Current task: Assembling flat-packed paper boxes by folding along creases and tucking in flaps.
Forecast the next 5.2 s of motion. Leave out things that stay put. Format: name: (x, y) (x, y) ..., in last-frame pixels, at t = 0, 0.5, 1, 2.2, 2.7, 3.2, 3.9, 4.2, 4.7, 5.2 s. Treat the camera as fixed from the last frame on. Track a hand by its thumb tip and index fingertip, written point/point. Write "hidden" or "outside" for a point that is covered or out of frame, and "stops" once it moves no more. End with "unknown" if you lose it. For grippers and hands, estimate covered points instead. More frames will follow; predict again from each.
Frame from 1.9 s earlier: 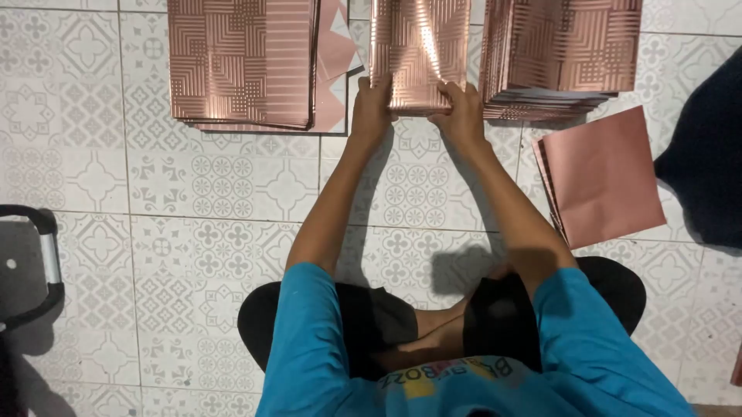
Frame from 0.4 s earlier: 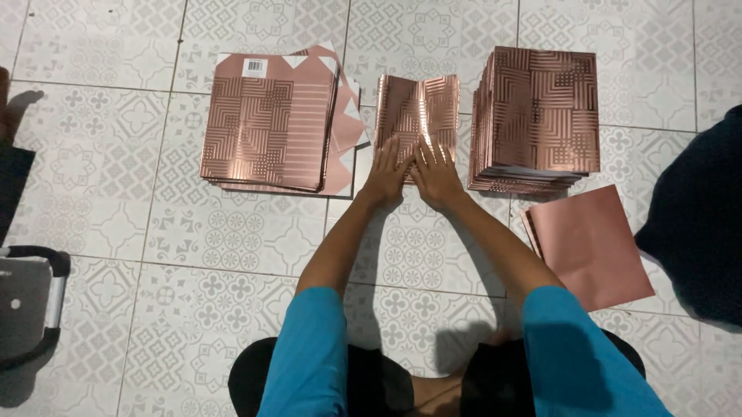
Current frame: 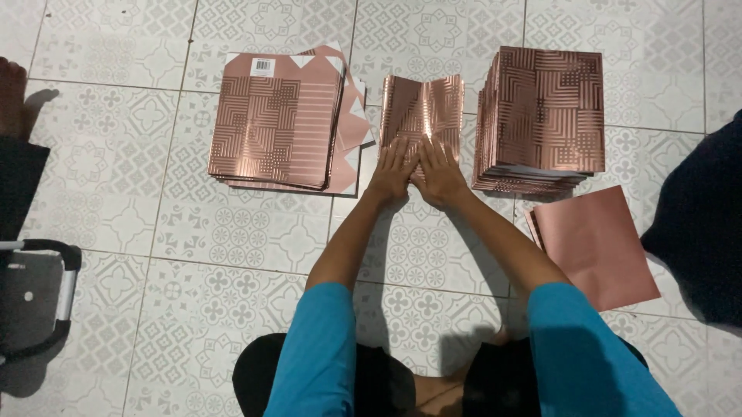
folded rose-gold patterned paper bag: (421, 125) (419, 121) (422, 122) (412, 138) (412, 138) (412, 138) (412, 138) (412, 138) (412, 138) hidden
rose-gold patterned paper bag with striped side: (276, 120) (276, 120) (276, 120) (276, 120) (276, 120) (276, 120) (276, 120) (285, 145) (262, 173) (411, 260)
left hand: (406, 183)/(417, 155) (407, 178)/(416, 153) (419, 166)/(418, 156) (427, 281)/(419, 260) (418, 261)/(421, 237) (415, 270)/(410, 256) (344, 245)/(340, 239) (349, 245)/(350, 240) (286, 276)/(310, 244) (368, 311)/(328, 292)
right hand: (409, 176)/(421, 145) (407, 176)/(419, 145) (416, 174)/(419, 145) (426, 287)/(422, 251) (422, 283)/(421, 250) (418, 274)/(412, 239) (323, 171)/(351, 161) (346, 165)/(355, 163) (347, 181)/(349, 175) (488, 282)/(493, 272)

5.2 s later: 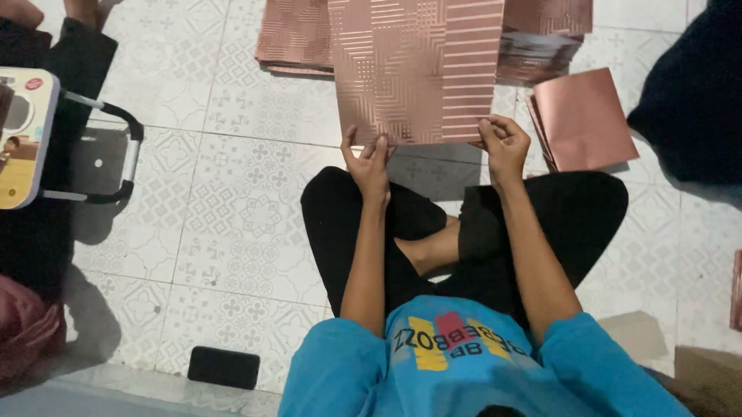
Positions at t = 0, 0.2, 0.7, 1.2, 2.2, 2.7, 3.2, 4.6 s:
rose-gold patterned paper bag with striped side: (417, 60) (444, 84) (490, 99) (475, 130) (498, 133) (485, 123) (465, 134) (471, 112)
left hand: (381, 136)/(349, 125) (397, 147)/(362, 139) (417, 150)/(380, 137) (433, 155)/(409, 134) (446, 168)/(424, 136) (437, 165)/(400, 132) (437, 178)/(430, 179) (400, 131)/(375, 113)
right hand: (483, 121)/(488, 117) (497, 132)/(504, 128) (509, 164)/(536, 148) (449, 178)/(450, 150) (469, 161)/(466, 154) (467, 164)/(463, 145) (464, 169)/(450, 155) (576, 121)/(530, 124)

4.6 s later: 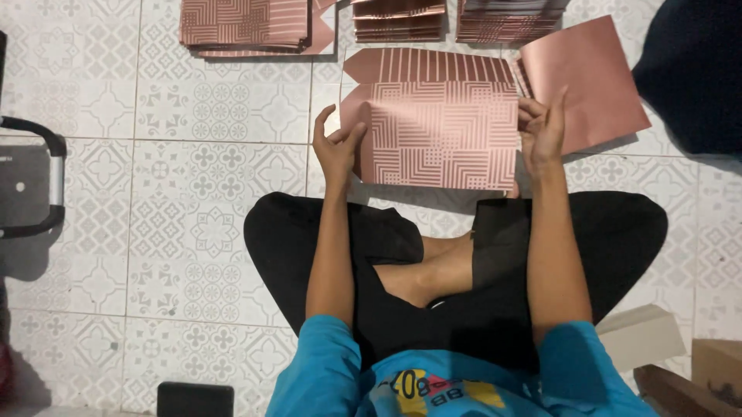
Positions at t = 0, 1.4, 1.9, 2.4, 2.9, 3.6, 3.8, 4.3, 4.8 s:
rose-gold patterned paper bag with striped side: (431, 122) (437, 115) (440, 110) (441, 115) (435, 107) (460, 108) (433, 85) (388, 80) (423, 87)
left hand: (364, 125)/(332, 105) (367, 119)/(344, 111) (369, 127)/(349, 108) (366, 135)/(370, 140) (353, 130)/(360, 123) (352, 142)/(363, 131) (366, 149)/(368, 123) (382, 179)/(376, 159) (324, 144)/(351, 132)
right hand: (567, 94)/(513, 100) (514, 94)/(513, 90) (520, 94)/(520, 91) (527, 92)/(527, 91) (524, 93)/(520, 98) (521, 104)/(546, 82) (533, 89)/(565, 74) (452, 130)/(423, 117) (517, 141)/(565, 85)

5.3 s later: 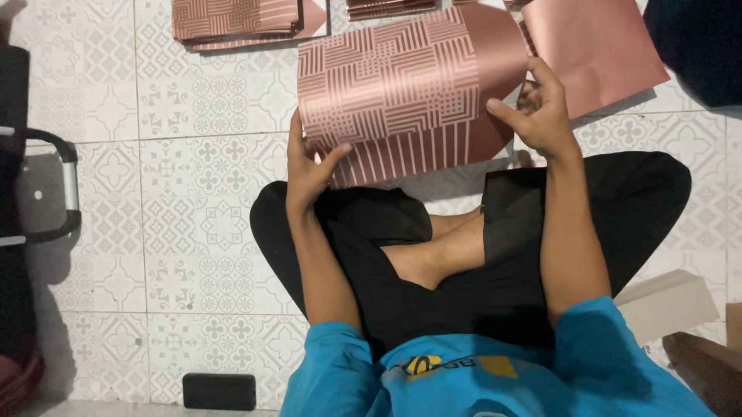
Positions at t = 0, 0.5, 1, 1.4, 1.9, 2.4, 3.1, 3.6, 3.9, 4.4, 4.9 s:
rose-gold patterned paper bag with striped side: (412, 95) (399, 62) (401, 78) (408, 77) (410, 82) (413, 81) (412, 83) (415, 77) (415, 76) stops
left hand: (350, 150)/(312, 102) (343, 114)/(325, 109) (341, 115)/(335, 123) (356, 118)/(343, 111) (364, 125)/(343, 115) (399, 145)/(399, 119) (399, 135)/(405, 123) (413, 149)/(411, 142) (413, 149)/(410, 137) (380, 157)/(365, 139) (380, 154)/(364, 141)
right hand: (492, 108)/(506, 63) (473, 93)/(489, 72) (454, 131)/(452, 117) (460, 99)/(469, 93) (440, 104)/(448, 86) (424, 126)/(417, 109) (425, 132)/(419, 121) (421, 146)/(413, 138) (432, 152)/(424, 133) (480, 144)/(483, 125) (485, 135)/(485, 126)

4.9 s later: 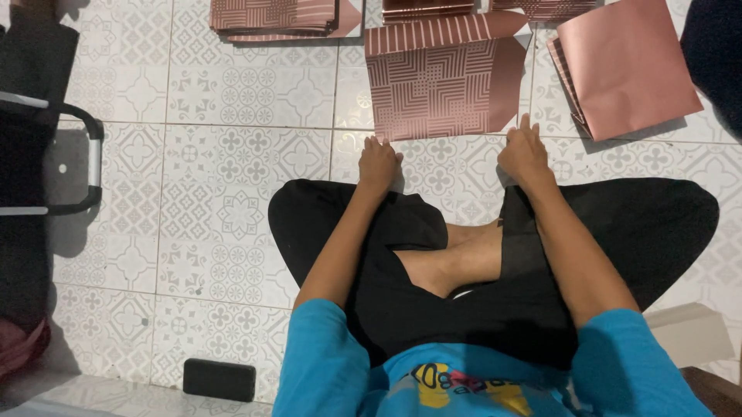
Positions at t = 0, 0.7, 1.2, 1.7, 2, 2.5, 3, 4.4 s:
rose-gold patterned paper bag with striped side: (444, 76) (443, 79) (405, 102) (431, 114) (423, 114) (423, 112) (417, 108) (415, 107)
left hand: (400, 156)/(385, 142) (395, 136)/(385, 150) (384, 132)/(364, 112) (388, 131)/(371, 113) (375, 133)/(356, 109) (438, 138)/(390, 103) (433, 138)/(385, 100) (442, 139)/(440, 109)
right hand: (510, 147)/(509, 138) (508, 116)/(514, 112) (454, 219)/(447, 214) (444, 146)/(449, 116) (450, 143)/(462, 114) (451, 138)/(464, 113) (454, 135)/(477, 111) (453, 118)/(474, 92)

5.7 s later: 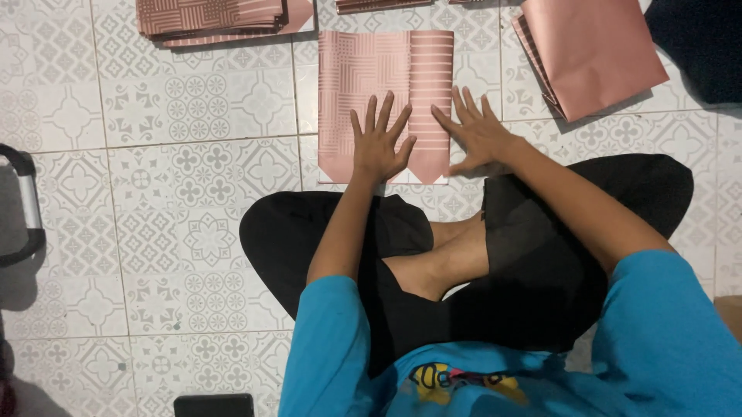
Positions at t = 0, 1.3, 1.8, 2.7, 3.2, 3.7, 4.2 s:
rose-gold patterned paper bag with striped side: (385, 107) (409, 93) (418, 93) (418, 90) (417, 105) (419, 116) (420, 122)
left hand: (415, 139)/(411, 107) (358, 112)/(357, 98) (371, 126)/(382, 117) (379, 107)/(360, 95) (388, 118)/(371, 103) (394, 120)/(379, 104) (394, 116)/(380, 103)
right hand: (444, 177)/(432, 107) (466, 105)/(465, 90) (481, 82)/(475, 77) (457, 92)/(475, 74) (438, 113)/(450, 94) (445, 110)/(453, 95) (441, 115)/(452, 97)

